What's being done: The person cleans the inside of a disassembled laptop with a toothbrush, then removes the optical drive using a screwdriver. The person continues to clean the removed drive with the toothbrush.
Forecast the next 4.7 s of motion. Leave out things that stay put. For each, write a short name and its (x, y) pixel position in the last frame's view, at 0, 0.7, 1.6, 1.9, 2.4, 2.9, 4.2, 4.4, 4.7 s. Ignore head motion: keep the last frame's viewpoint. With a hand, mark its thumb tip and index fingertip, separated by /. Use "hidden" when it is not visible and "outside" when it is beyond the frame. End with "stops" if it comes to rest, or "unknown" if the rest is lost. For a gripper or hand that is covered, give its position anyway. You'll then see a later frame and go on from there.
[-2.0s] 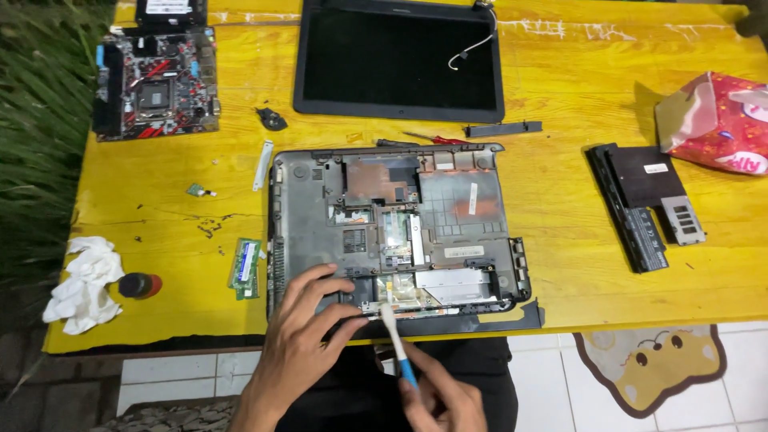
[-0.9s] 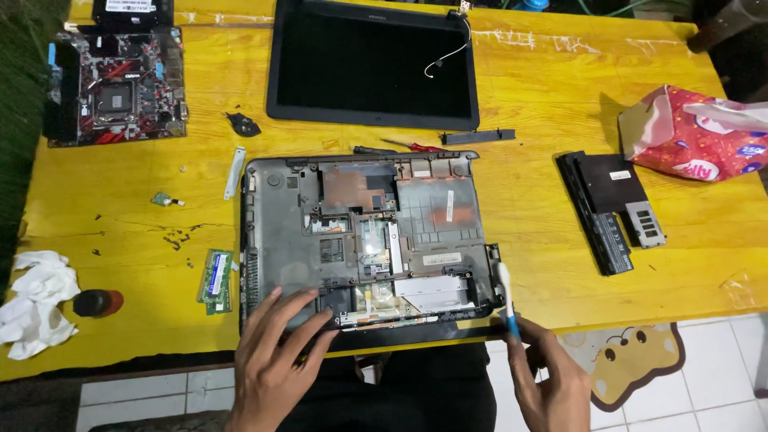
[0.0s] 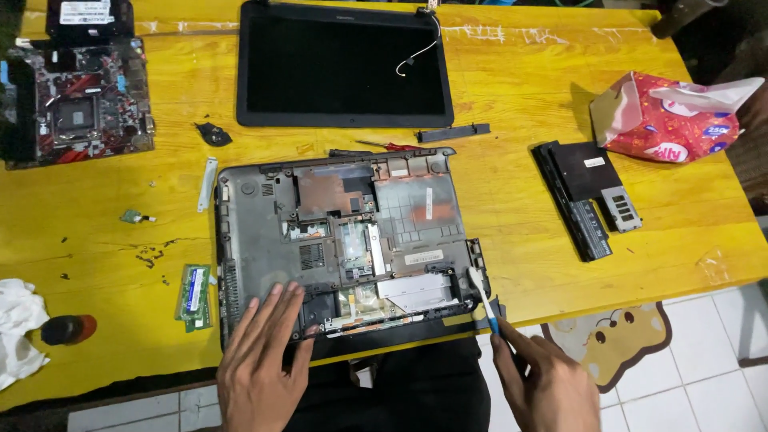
blue and white toothbrush: (490, 312) (484, 316) (510, 295) (515, 301) (499, 270) (517, 272) (456, 97) (460, 107) (458, 105)
black laptop bottom cover: (344, 244) (344, 244) (344, 244) (344, 244) (347, 247) (354, 245) (345, 71) stops
left hand: (312, 331)/(297, 288) (312, 332)/(299, 289) (311, 335)/(296, 290) (310, 338)/(296, 289) (273, 336)/(234, 304) (241, 342)/(207, 306) (279, 141)/(251, 88) (266, 144)/(255, 92) (264, 143)/(242, 94)
right hand: (497, 344)/(498, 321) (501, 348)/(497, 325) (551, 312)/(518, 287) (540, 320)/(533, 294) (481, 283)/(488, 274) (489, 278)/(487, 267) (463, 124)/(463, 109) (465, 130)/(465, 116) (462, 133)/(461, 120)

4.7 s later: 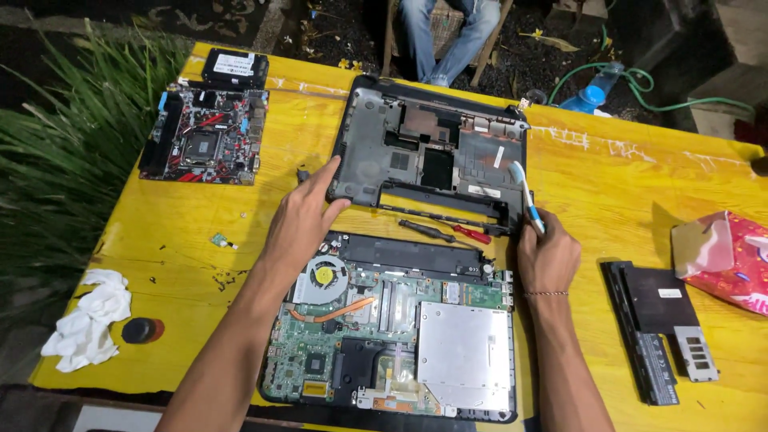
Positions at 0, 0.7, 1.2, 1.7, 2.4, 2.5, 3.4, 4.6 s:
blue and white toothbrush: (530, 203) (533, 196) (550, 193) (548, 200) (548, 201) (549, 201) (552, 217) (552, 217)
left hand: (345, 204)/(340, 161) (348, 207)/(348, 172) (359, 207)/(353, 170) (366, 216)/(363, 186) (442, 323)/(443, 288) (444, 314)/(443, 285) (410, 329)/(409, 307) (410, 329)/(404, 309)
right hand: (529, 229)/(530, 217) (536, 220)/(538, 207) (549, 202)/(563, 205) (558, 215)/(571, 221) (555, 212)/(567, 218) (560, 211)/(571, 218) (554, 251)/(560, 246) (481, 396)/(501, 302)

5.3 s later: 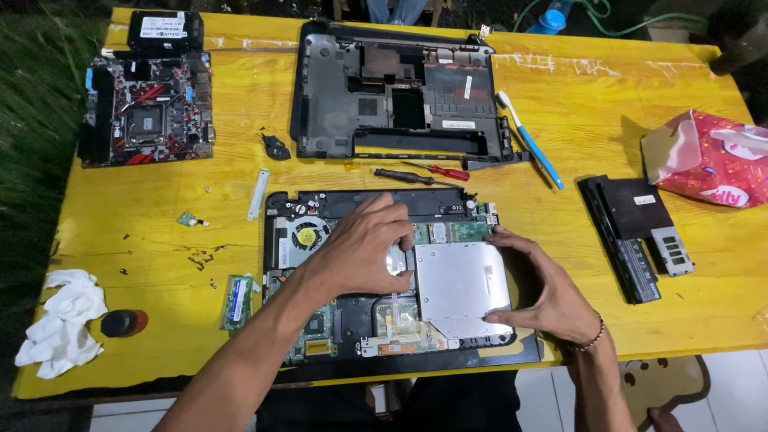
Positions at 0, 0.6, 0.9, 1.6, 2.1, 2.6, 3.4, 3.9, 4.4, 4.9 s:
blue and white toothbrush: (528, 139) (528, 139) (528, 139) (528, 139) (525, 137) (526, 131) (436, 188) (452, 172) (427, 197) (455, 182)
silver optical drive: (462, 289) (462, 288) (464, 289) (485, 282) (444, 200) (409, 173) (367, 143) (361, 142) (365, 143) (374, 147)
black plastic drive bezel strip: (496, 161) (496, 161) (496, 161) (496, 161) (496, 161) (499, 162) (512, 142) stops
left hand: (406, 277)/(396, 254) (407, 280)/(413, 248) (410, 282)/(412, 248) (423, 272)/(448, 242) (412, 210)/(416, 214) (389, 192)/(390, 177) (364, 172)/(349, 158) (358, 163)/(340, 153) (362, 163)/(343, 155) (367, 169)/(353, 157)
right hand: (487, 325)/(493, 243) (483, 325)/(488, 244) (482, 328)/(489, 251) (510, 314)/(517, 244) (538, 155)/(543, 157) (533, 145)/(541, 140) (446, 194)/(448, 195) (463, 180)/(462, 180) (436, 206)/(444, 205) (461, 189)/(467, 188)

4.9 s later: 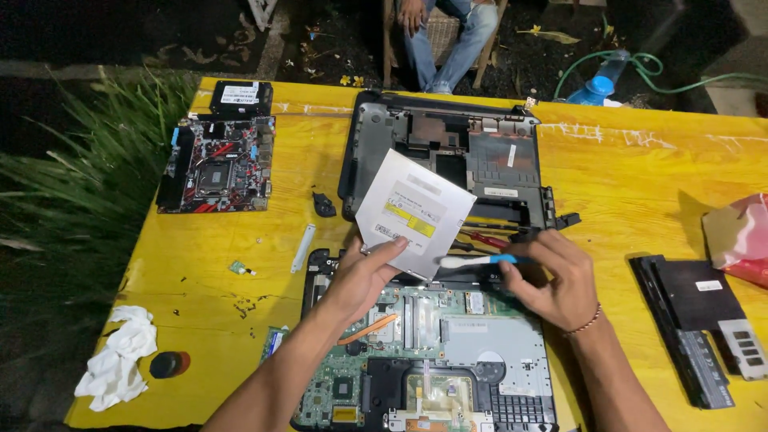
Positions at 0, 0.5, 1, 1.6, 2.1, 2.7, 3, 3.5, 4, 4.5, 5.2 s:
blue and white toothbrush: (494, 259) (488, 259) (514, 239) (548, 224) (556, 246) (580, 250) stops
silver optical drive: (415, 215) (411, 213) (412, 219) (411, 216) (402, 218) (405, 247) (422, 278) (414, 302) (417, 306) (414, 302) (407, 290)
black screwdriver: (464, 247) (464, 247) (464, 247) (464, 247) (464, 247) (464, 247) (464, 247) (464, 247) (466, 238) (514, 215) (530, 260)
left hand: (407, 240)/(394, 224) (401, 239)/(388, 221) (396, 236)/(388, 218) (397, 239)/(389, 217) (378, 227)/(380, 212) (386, 233)/(388, 227) (413, 264)/(416, 252) (419, 289)/(427, 275) (419, 286)/(430, 244) (419, 281)/(429, 230) (411, 271)/(417, 222)
right hand: (501, 262)/(507, 261) (499, 264)/(503, 256) (519, 242)/(519, 236) (551, 221)/(558, 225) (562, 237)/(573, 246) (497, 250)/(502, 245) (488, 260)/(486, 254) (489, 252)/(489, 250) (500, 247)/(497, 245) (539, 231)/(523, 218) (480, 283)/(489, 268)

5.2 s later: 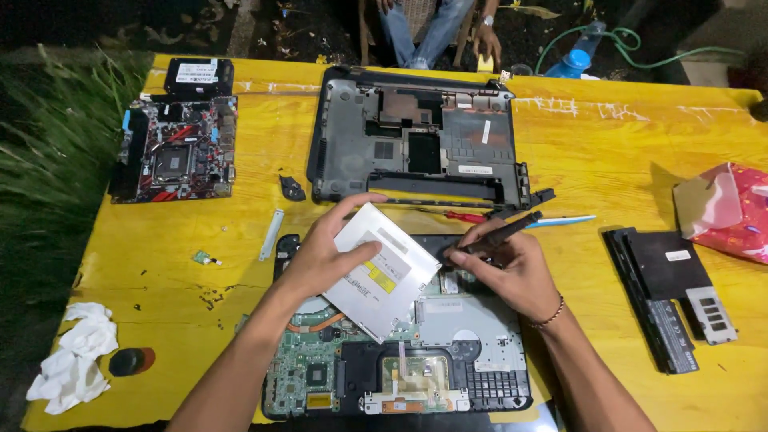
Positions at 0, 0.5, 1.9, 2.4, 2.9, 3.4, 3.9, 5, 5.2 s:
black screwdriver: (497, 235) (500, 238) (524, 197) (519, 230) hidden hidden hidden (521, 235) (521, 235)
small red screwdriver: (457, 216) (457, 216) (457, 216) (457, 216) (456, 214) (471, 215) (483, 256) (468, 260) (466, 260)
right hand: (452, 262)/(461, 246) (453, 256)/(462, 246) (527, 219)/(526, 202) (541, 249)/(536, 234) (476, 228)/(473, 216) (492, 230)/(492, 211) (490, 249)/(490, 250) (467, 261)/(465, 258) (462, 259)/(453, 256)

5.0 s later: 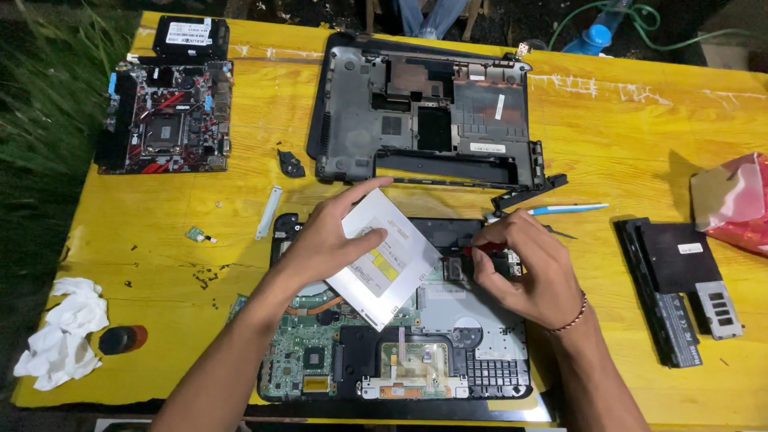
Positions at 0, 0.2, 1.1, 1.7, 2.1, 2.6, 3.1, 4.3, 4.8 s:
small red screwdriver: (479, 250) (478, 250) (475, 248) (472, 251) (475, 248) (473, 250) (478, 242) (487, 248) (495, 233)
right hand: (475, 249)/(473, 246) (470, 247)/(461, 244) (466, 261)/(463, 246) (464, 259)/(462, 252) (463, 260)/(464, 237) (472, 250)/(472, 239) (473, 253)/(466, 231) (475, 256)/(472, 232) (486, 235)/(501, 230)

